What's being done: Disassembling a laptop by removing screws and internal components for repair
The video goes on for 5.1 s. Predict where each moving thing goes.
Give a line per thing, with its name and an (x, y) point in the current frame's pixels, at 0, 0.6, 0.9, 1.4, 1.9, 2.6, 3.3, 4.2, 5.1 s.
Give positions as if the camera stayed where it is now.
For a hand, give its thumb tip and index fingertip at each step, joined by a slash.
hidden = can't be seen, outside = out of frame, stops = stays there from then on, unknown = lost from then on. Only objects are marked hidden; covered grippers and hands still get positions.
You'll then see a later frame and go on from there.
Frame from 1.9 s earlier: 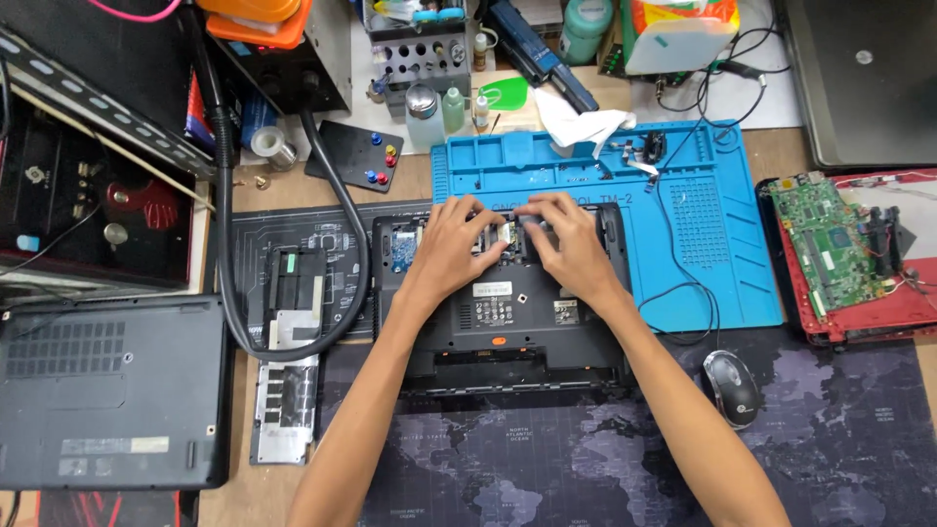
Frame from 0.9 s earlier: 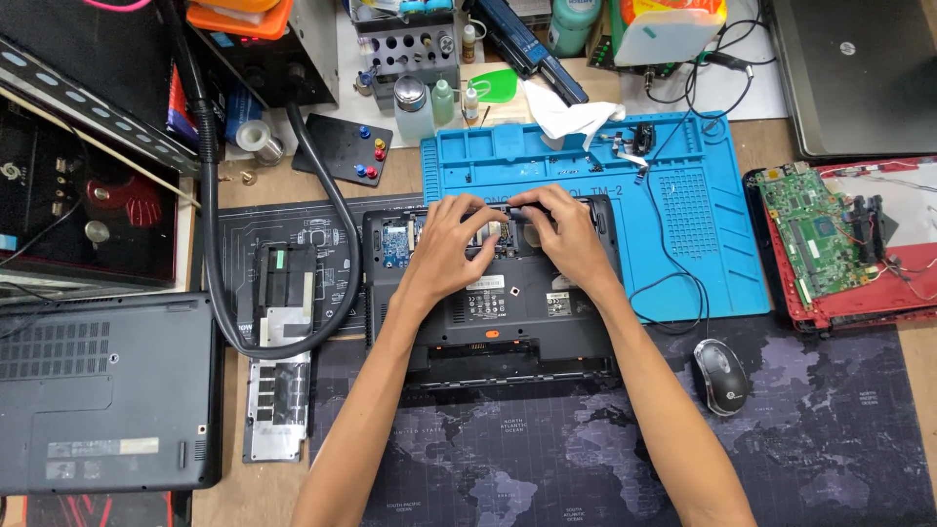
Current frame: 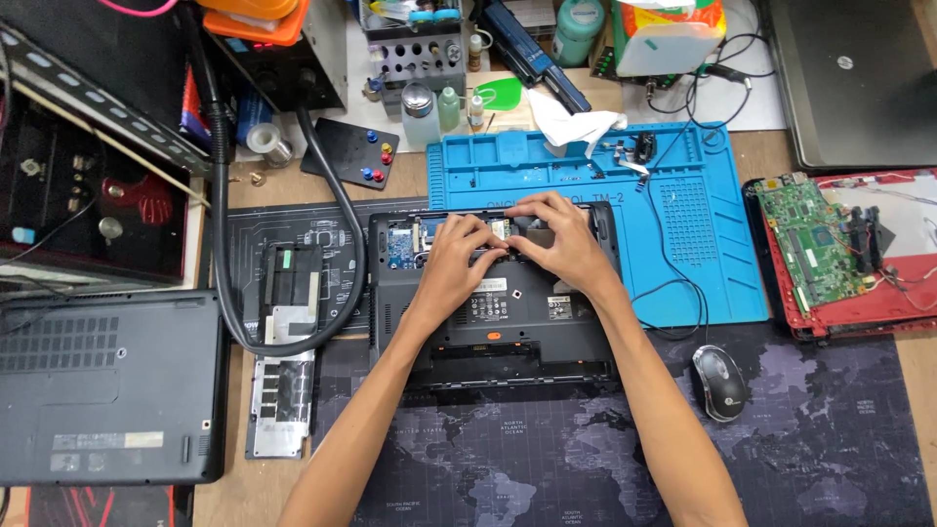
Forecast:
small wireless card with white label: (499, 230) (498, 229) (501, 227) (540, 197) (535, 198) (525, 206) (490, 173) (482, 151) (483, 153)
left hand: (503, 251)/(503, 250) (503, 250)/(501, 248) (503, 249)/(503, 247) (503, 246)/(507, 230) (422, 225)/(427, 212) (389, 222)/(398, 213) (382, 222)/(394, 213) stops
right hand: (508, 241)/(506, 214) (511, 241)/(507, 220) (512, 236)/(508, 216) (547, 207)/(558, 196) (544, 205)/(552, 186) (532, 214)/(534, 193) (498, 179)/(497, 164) (507, 157)/(489, 148) (518, 194)/(504, 177)

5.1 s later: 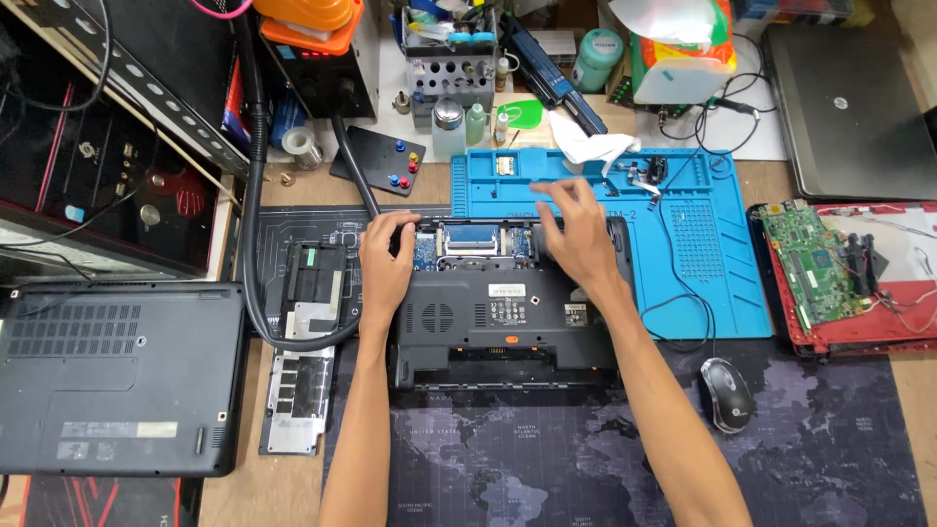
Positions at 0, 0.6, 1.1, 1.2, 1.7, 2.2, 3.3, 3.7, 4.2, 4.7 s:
black laptop with open underside bay: (514, 305) (514, 305) (514, 305) (514, 305) (514, 305) (515, 304) (525, 303) (547, 301) (534, 326) (528, 336)
left hand: (410, 225)/(421, 219) (419, 302)/(428, 271) (437, 358)/(417, 321) (437, 358)/(414, 319) (436, 359)/(414, 322) (436, 362)/(397, 327) (428, 269)/(414, 277) (465, 240)/(431, 261) (449, 272)/(429, 277) (426, 305)/(417, 306)
right hand: (543, 205)/(530, 189) (599, 327)/(617, 296) (612, 345)/(631, 318) (612, 345)/(631, 320) (613, 344)/(634, 318) (609, 374)/(653, 343) (643, 372)/(643, 366) (631, 394)/(637, 406) (624, 409)/(633, 420) (632, 397)/(640, 414)

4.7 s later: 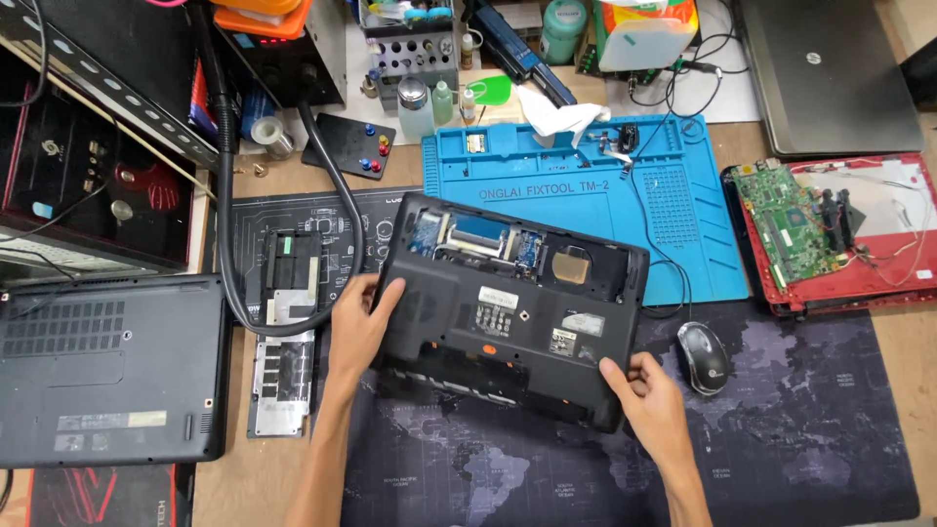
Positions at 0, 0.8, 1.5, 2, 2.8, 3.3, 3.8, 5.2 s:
black laptop with open underside bay: (505, 312) (528, 296) (482, 375) (504, 328) (492, 316) (493, 312) (497, 316) (494, 322)
left hand: (397, 284)/(391, 286) (390, 394)/(397, 353) (374, 333)/(388, 312) (428, 391)/(457, 380) (447, 378)/(475, 398) (447, 378)/(472, 408) (427, 331)/(449, 343) (434, 225)/(437, 215)
right hand: (606, 364)/(616, 381) (594, 338)/(599, 315) (564, 339)/(543, 319) (560, 249)/(554, 234) (509, 225)/(505, 226) (493, 247)/(503, 217) (489, 257)/(503, 224) (382, 111)/(357, 72)

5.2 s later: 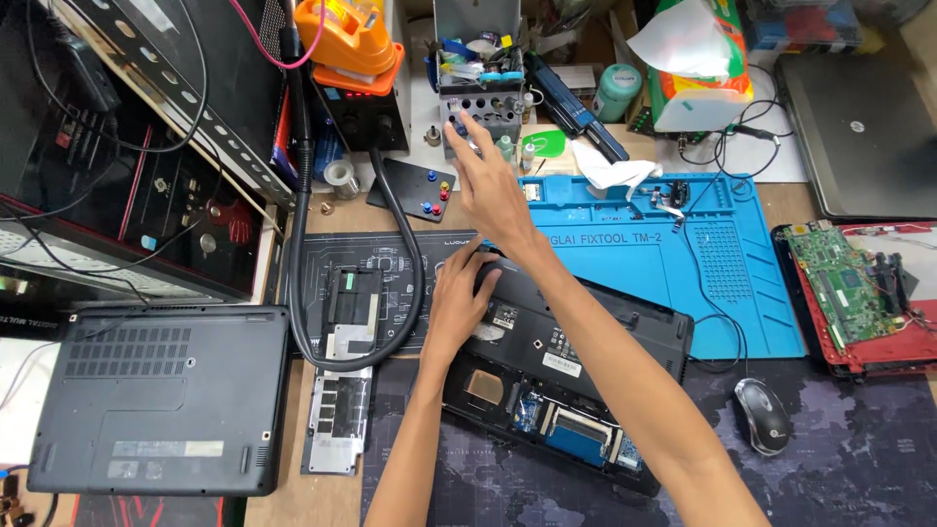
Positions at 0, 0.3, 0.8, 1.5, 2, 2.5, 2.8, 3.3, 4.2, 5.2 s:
black precision screwdriver: hidden (480, 128) (528, 209) (681, 274) (735, 292) (731, 293) (730, 283) (733, 292) (728, 289) (727, 282)
left hand: (498, 269)/(498, 258) (493, 271)/(498, 257) (491, 272)/(476, 239) (497, 273)/(487, 244) (508, 274)/(497, 246) (509, 275)/(498, 247) (508, 275)/(496, 247) (508, 274)/(496, 249) (506, 275)/(495, 248) (566, 306)/(562, 285)
right hand: (460, 161)/(440, 126) (480, 150)/(467, 111) (530, 194)/(550, 158) (703, 258)/(739, 247) (758, 282)/(789, 274) (737, 275)/(774, 274) (736, 273)/(752, 275) (746, 276)/(774, 273) (738, 277)/(765, 274) (725, 281)/(758, 254)

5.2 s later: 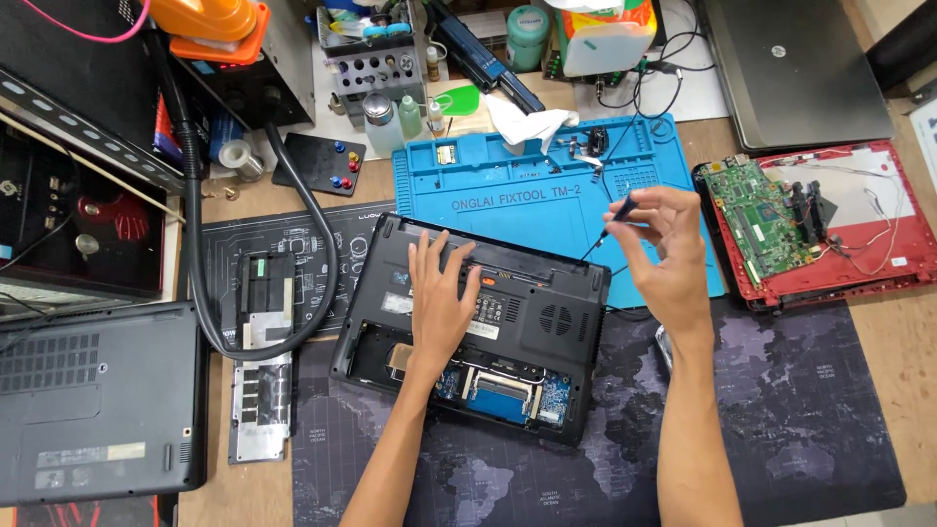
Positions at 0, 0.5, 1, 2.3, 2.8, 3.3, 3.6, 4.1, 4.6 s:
black precision screwdriver: (611, 227) (561, 232) (548, 249) (554, 250) (549, 254) (552, 253) (556, 251) (557, 252) (511, 220)
left hand: (478, 269)/(471, 247) (494, 280)/(483, 259) (486, 273)/(474, 275) (423, 184)/(419, 182) (410, 183)/(415, 181) (413, 179)/(419, 173) (435, 183)/(421, 174) (452, 242)/(427, 209) (425, 299)/(397, 264)
right hand: (611, 226)/(635, 195) (586, 220)/(634, 202) (581, 236)/(623, 221) (578, 241)/(621, 221) (578, 243)/(619, 223) (579, 241)/(620, 221) (582, 240)/(622, 223) (586, 237)/(626, 221) (537, 197)/(579, 176)

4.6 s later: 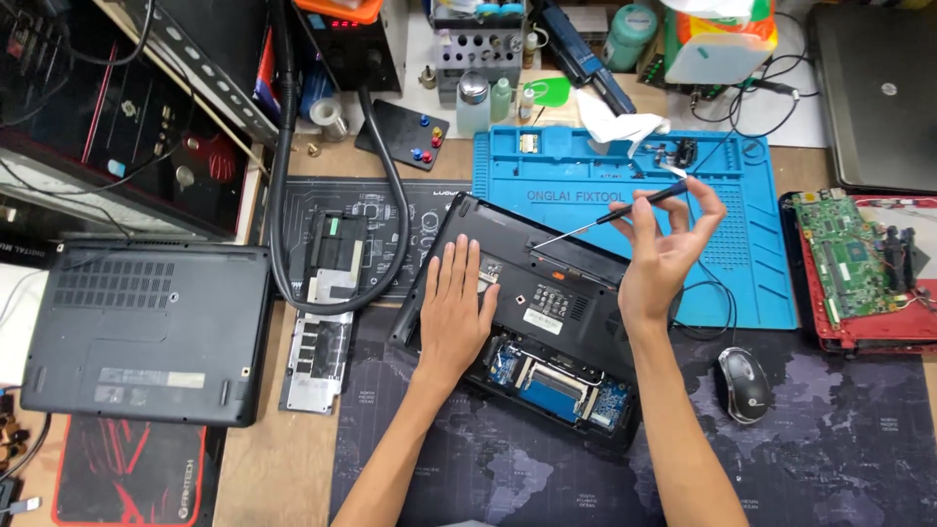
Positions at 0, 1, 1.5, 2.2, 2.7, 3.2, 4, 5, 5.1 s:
black precision screwdriver: (609, 217) (400, 276) (377, 302) (372, 318) (369, 331) (378, 329) hidden hidden hidden
left hand: (498, 283)/(477, 244) (412, 323)/(385, 282) (342, 319)/(357, 282) (388, 350)/(391, 334) (385, 347)/(391, 333) (393, 345)/(393, 335) (394, 346)/(393, 333) (394, 348)/(394, 340) (392, 355)/(389, 336)
right hand: (644, 198)/(693, 182) (405, 281)/(411, 267) (383, 308)/(388, 286) (359, 359)/(366, 343) (348, 344)/(332, 337) (357, 348)/(357, 343) (353, 353)/(348, 345) (354, 359)/(339, 338) (354, 344)/(346, 339)

